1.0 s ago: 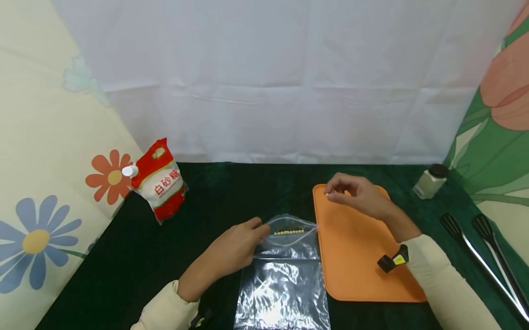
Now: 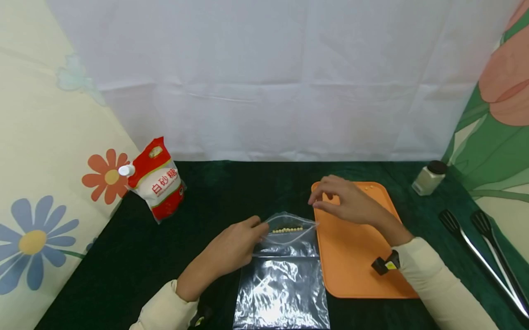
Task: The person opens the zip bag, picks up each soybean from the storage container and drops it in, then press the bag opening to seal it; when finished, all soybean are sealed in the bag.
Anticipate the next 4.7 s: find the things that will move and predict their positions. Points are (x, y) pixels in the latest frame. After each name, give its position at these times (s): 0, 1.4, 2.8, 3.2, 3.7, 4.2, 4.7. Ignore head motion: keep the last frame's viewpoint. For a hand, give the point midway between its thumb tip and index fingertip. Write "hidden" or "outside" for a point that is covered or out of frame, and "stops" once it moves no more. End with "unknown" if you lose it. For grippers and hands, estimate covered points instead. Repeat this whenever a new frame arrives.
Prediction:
small yellow soybean: (366, 189) (366, 189) (366, 189) (370, 188) (365, 189) (347, 189) (308, 216)
right hand: (296, 204) (305, 198) (348, 180) (351, 187) (346, 188) (331, 189) (295, 215)

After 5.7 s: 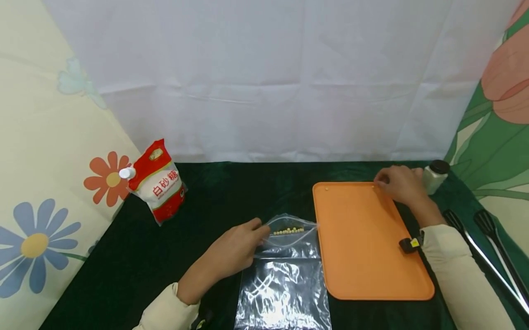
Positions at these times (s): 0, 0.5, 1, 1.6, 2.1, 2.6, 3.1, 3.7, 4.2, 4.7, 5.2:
small yellow soybean: (374, 187) (371, 187) (344, 185) (310, 213) hidden hidden hidden hidden hidden hidden hidden
small yellow soybean: (326, 189) (326, 189) (326, 189) (326, 189) (326, 189) (326, 189) (327, 190) (313, 190) (311, 196) (308, 205) hidden
right hand: (356, 182) (353, 185) (329, 185) (297, 212) (297, 202) (311, 186) (308, 189) (298, 190) (298, 197) (293, 206) (289, 221)

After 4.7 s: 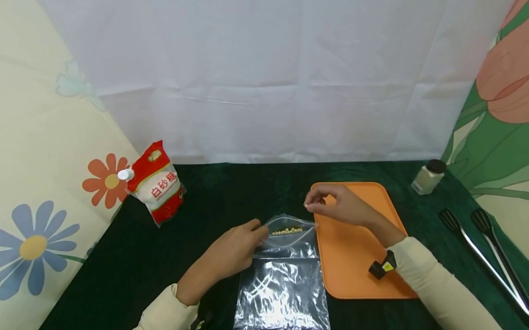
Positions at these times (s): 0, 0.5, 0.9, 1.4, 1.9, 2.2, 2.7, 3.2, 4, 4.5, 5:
left hand: (246, 244) (246, 242) (246, 231) (237, 213) (233, 216) (234, 216) (234, 217) (238, 219) stops
right hand: (291, 206) (287, 221) (293, 223) (289, 212) (289, 211) (288, 212) stops

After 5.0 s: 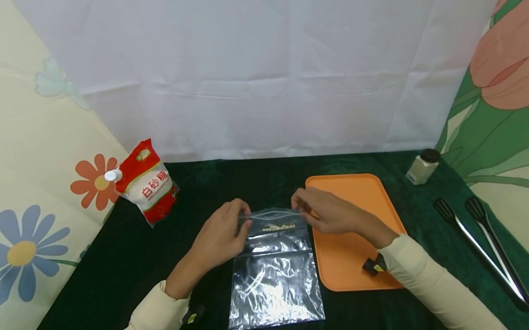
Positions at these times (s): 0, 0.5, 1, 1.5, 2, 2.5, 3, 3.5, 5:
right hand: (280, 211) (279, 212) (279, 212) (279, 213) (278, 214) (274, 213) (273, 217) (269, 218) (251, 220)

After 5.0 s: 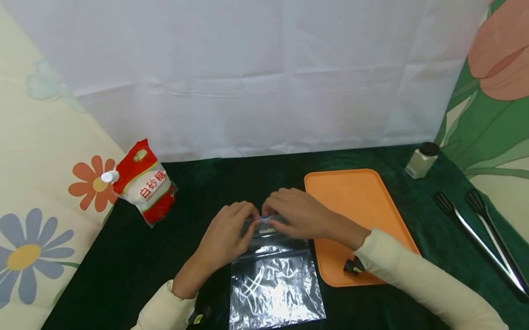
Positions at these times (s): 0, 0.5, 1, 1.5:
right hand: (250, 218) (251, 219) (269, 216) (286, 213)

